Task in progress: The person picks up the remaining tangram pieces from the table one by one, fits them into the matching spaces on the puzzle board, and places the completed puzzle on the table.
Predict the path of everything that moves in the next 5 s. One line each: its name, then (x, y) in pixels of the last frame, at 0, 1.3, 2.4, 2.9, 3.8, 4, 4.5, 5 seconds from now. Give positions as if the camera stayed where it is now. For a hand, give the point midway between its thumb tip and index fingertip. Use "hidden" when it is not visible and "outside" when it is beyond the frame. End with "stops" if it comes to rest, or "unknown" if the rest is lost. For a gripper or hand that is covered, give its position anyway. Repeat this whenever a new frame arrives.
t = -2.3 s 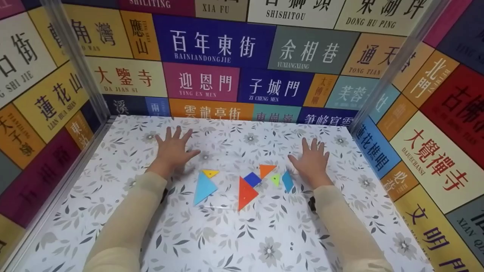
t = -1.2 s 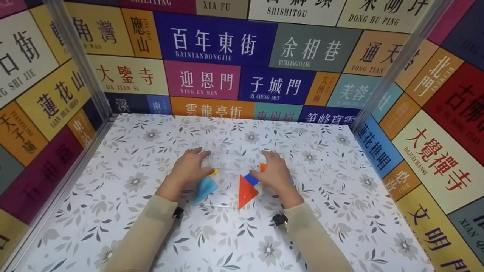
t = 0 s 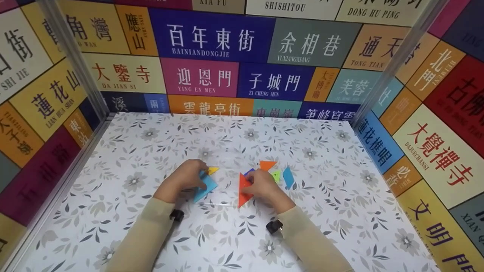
large red-orange triangle tangram piece: (245, 190) (252, 188) (252, 188) (252, 189) (253, 190) (253, 190) stops
left hand: (213, 176) (219, 184) stops
right hand: (249, 182) (256, 183) (255, 183) (255, 183) (257, 187) (258, 188) stops

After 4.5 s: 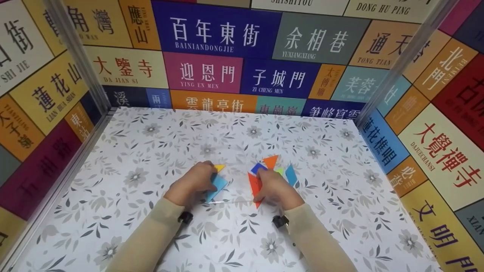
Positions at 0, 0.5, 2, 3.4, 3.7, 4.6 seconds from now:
large red-orange triangle tangram piece: (256, 189) (258, 190) (262, 177) (250, 176) (250, 176) (245, 179)
right hand: (260, 186) (262, 188) (272, 164) (259, 163) (259, 164) (252, 166)

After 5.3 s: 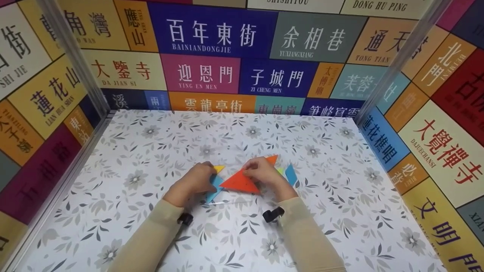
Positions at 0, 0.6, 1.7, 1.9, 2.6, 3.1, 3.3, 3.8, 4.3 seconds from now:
large red-orange triangle tangram piece: (240, 183) (236, 187) (232, 193) (232, 194) stops
right hand: (247, 169) (242, 173) (238, 179) (238, 179) (236, 180) (235, 181) (236, 181) (235, 183) (235, 185)

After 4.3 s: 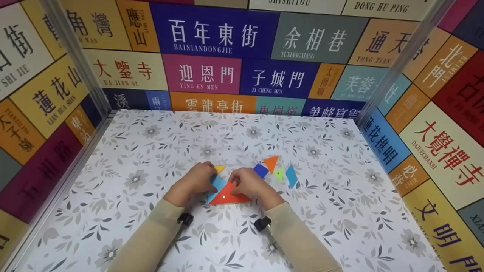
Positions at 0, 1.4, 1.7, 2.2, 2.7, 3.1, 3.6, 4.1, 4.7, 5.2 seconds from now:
right hand: (236, 185) (235, 187) (235, 187) (236, 186) (236, 186) (237, 186) (237, 186) (237, 187) (247, 174) (266, 160)

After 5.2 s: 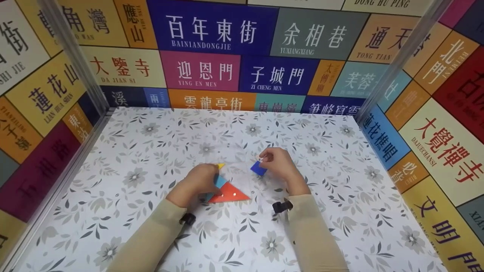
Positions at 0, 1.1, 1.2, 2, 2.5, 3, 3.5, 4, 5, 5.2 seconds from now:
blue parallelogram tangram piece: (291, 174) (291, 174) (291, 174) (290, 176) (290, 178) hidden hidden hidden (291, 165) (288, 164)
right hand: (265, 158) (289, 159) (290, 160) (291, 165) (293, 165) (293, 165) (295, 164) (299, 163) (297, 155) (294, 155)

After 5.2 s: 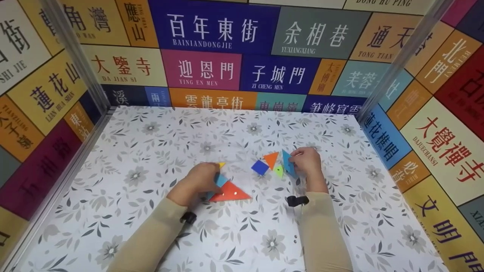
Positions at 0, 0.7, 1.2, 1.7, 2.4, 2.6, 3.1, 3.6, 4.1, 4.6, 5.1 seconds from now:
blue parallelogram tangram piece: (289, 163) (277, 164) (270, 166) (263, 169) (261, 172) (259, 171) (258, 173) (256, 174) (253, 175) (251, 176) (249, 178)
right hand: (295, 154) (284, 155) (278, 157) (272, 160) (268, 162) (267, 163) (266, 163) (263, 166) (260, 167) (258, 168) (256, 169)

